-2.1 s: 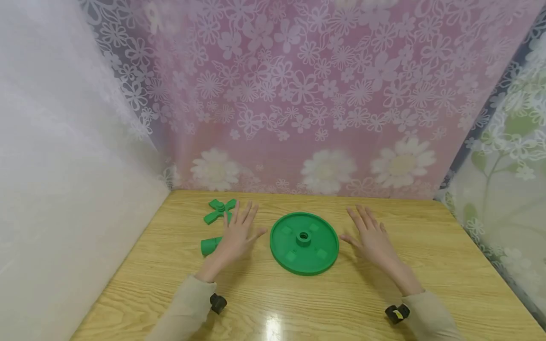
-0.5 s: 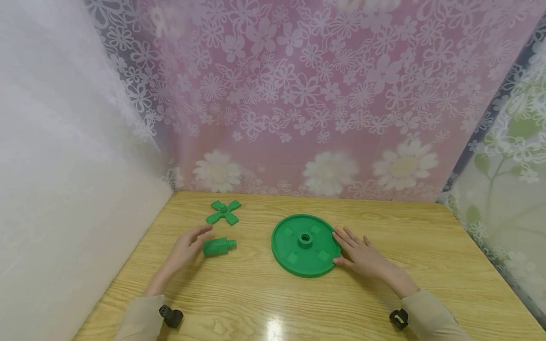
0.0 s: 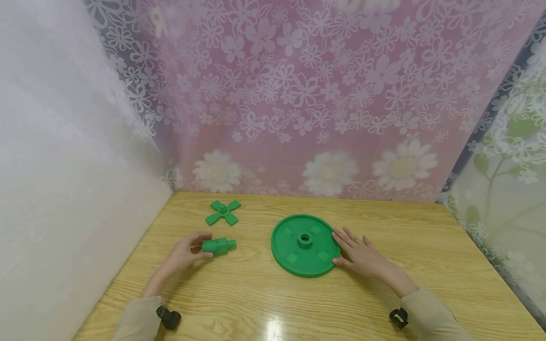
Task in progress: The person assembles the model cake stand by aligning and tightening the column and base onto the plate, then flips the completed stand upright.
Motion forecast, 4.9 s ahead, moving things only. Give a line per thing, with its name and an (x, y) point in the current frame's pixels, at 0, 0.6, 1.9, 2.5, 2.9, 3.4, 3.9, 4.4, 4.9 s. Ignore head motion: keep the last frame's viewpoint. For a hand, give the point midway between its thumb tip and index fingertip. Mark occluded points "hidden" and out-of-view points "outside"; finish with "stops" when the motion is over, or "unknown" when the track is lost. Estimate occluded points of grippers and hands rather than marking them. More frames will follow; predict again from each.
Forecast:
green cylindrical column: (218, 246) (220, 242) (259, 222) (274, 219) (282, 220) (291, 223) (292, 230) (297, 228) (303, 226)
left hand: (219, 244) (221, 241) (259, 221) (274, 218) (282, 219) (292, 222) (297, 227) (307, 222) (315, 221)

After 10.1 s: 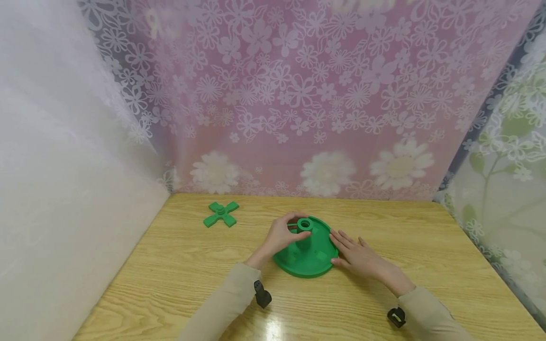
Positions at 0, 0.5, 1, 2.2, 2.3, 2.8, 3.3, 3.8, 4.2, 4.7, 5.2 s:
left hand: (315, 224) (316, 224) (314, 224) (307, 222) (303, 223) (282, 224) (256, 211) (232, 205) (221, 210) (220, 218) (219, 219)

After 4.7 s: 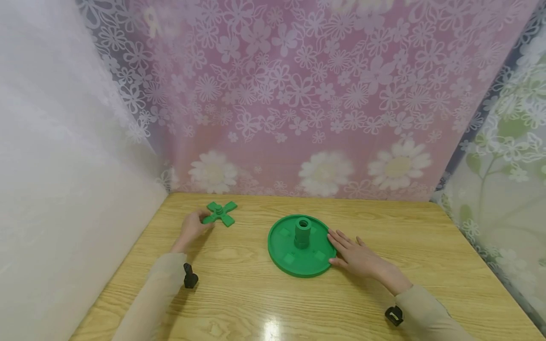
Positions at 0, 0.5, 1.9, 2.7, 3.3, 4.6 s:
green cross-shaped base: (219, 213) (219, 213) (221, 212) (230, 206) (250, 203) (286, 208)
left hand: (218, 218) (217, 218) (217, 216) (223, 208) (240, 205) (278, 207)

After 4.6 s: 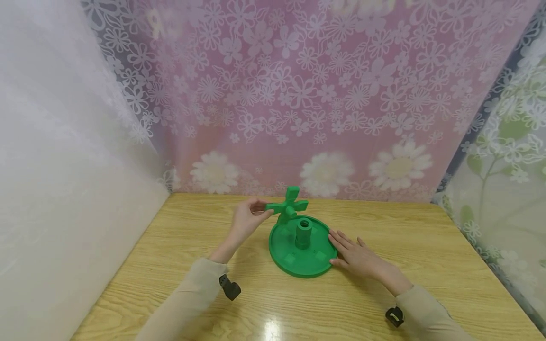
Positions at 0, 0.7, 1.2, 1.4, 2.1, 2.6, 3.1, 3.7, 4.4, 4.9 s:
green cross-shaped base: (288, 207) (302, 212) (304, 215) stops
left hand: (279, 207) (294, 212) (296, 218) (295, 222) (296, 228) (299, 227) (295, 217) (294, 210) (301, 224) (307, 231)

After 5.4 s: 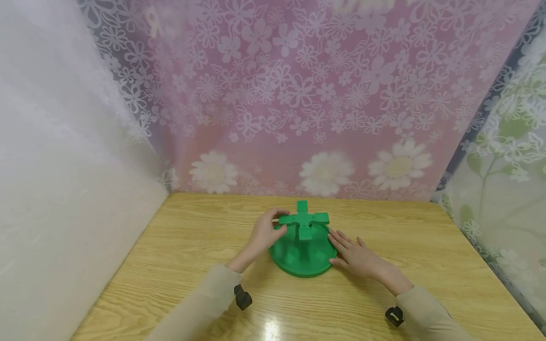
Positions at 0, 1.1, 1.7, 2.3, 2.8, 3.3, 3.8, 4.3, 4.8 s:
left hand: (294, 218) (300, 218) (299, 225) (299, 208) (298, 211) (299, 226) (293, 214) (294, 209) (297, 216)

